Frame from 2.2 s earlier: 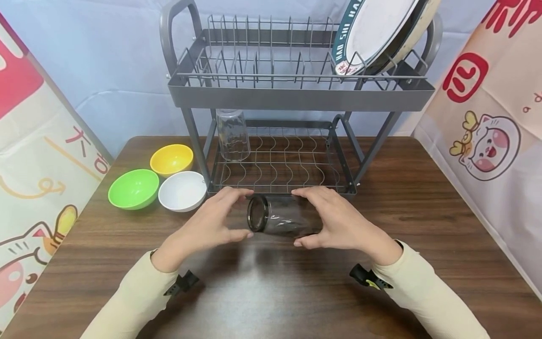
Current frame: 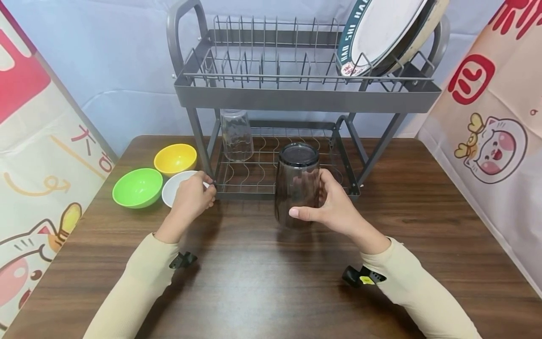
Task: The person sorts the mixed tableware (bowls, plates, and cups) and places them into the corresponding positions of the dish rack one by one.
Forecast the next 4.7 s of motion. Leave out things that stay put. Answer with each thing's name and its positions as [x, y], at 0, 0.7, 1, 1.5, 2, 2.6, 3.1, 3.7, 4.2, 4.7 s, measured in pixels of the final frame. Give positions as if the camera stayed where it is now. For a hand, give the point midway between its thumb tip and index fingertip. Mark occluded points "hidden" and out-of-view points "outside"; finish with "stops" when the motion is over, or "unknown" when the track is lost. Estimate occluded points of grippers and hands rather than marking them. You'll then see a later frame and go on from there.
dark tinted glass tumbler: [297, 186] [303, 159] [297, 155] [292, 147] [287, 138] [282, 130] [278, 128] stops
right hand: [304, 192] [307, 169] [302, 165] [297, 151] [292, 140] [287, 136] [285, 135] stops

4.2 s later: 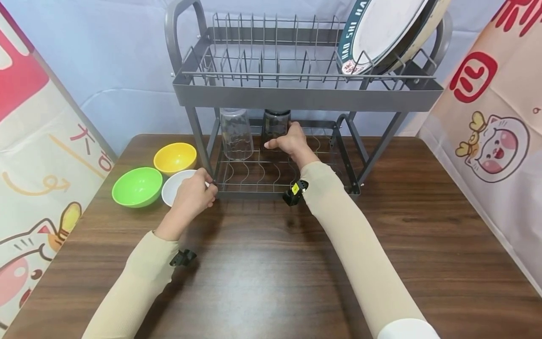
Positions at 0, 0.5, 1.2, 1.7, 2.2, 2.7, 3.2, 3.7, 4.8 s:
right hand: [282, 135] [281, 135] [282, 135] [293, 137] [296, 151] [295, 163] [301, 174] [321, 175] [359, 184]

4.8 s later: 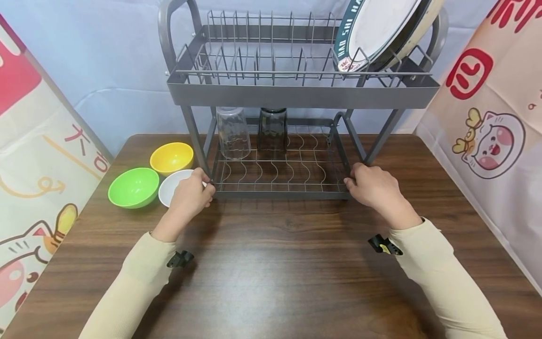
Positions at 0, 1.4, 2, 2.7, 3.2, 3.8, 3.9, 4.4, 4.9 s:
left hand: [214, 185] [215, 184] [214, 184] [215, 190] [210, 196] [196, 205] stops

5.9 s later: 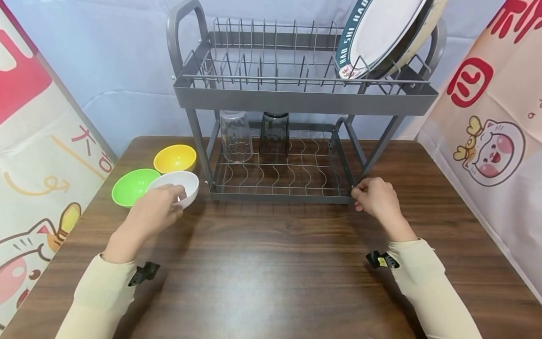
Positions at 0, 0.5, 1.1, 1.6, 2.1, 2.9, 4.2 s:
white bowl: [174, 189] [178, 193] [184, 197] [194, 200] [202, 197] [224, 180] [234, 164]
left hand: [187, 205] [189, 208] [196, 210] [202, 210] [208, 207] [222, 184] [232, 167]

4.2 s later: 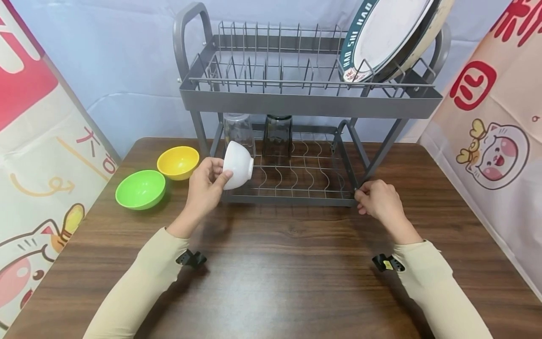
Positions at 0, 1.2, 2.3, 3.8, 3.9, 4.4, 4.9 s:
left hand: [235, 169] [237, 170] [241, 175] [232, 198] [230, 200] [226, 201] [212, 201]

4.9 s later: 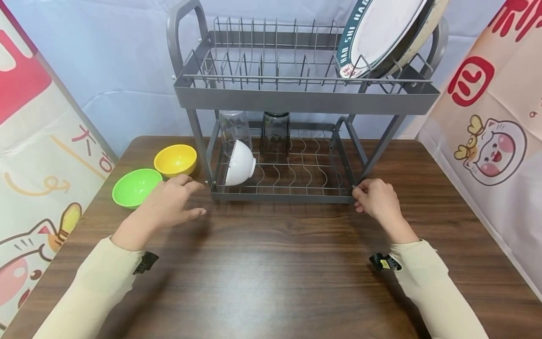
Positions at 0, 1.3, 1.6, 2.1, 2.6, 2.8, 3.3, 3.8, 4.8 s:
green bowl: [137, 188] [137, 188] [137, 188] [137, 188] [138, 186] [138, 187] [134, 186] [125, 179] [149, 185]
left hand: [210, 199] [174, 197] [171, 197] [160, 196] [158, 199] [158, 200] [151, 198] [147, 190] [165, 193]

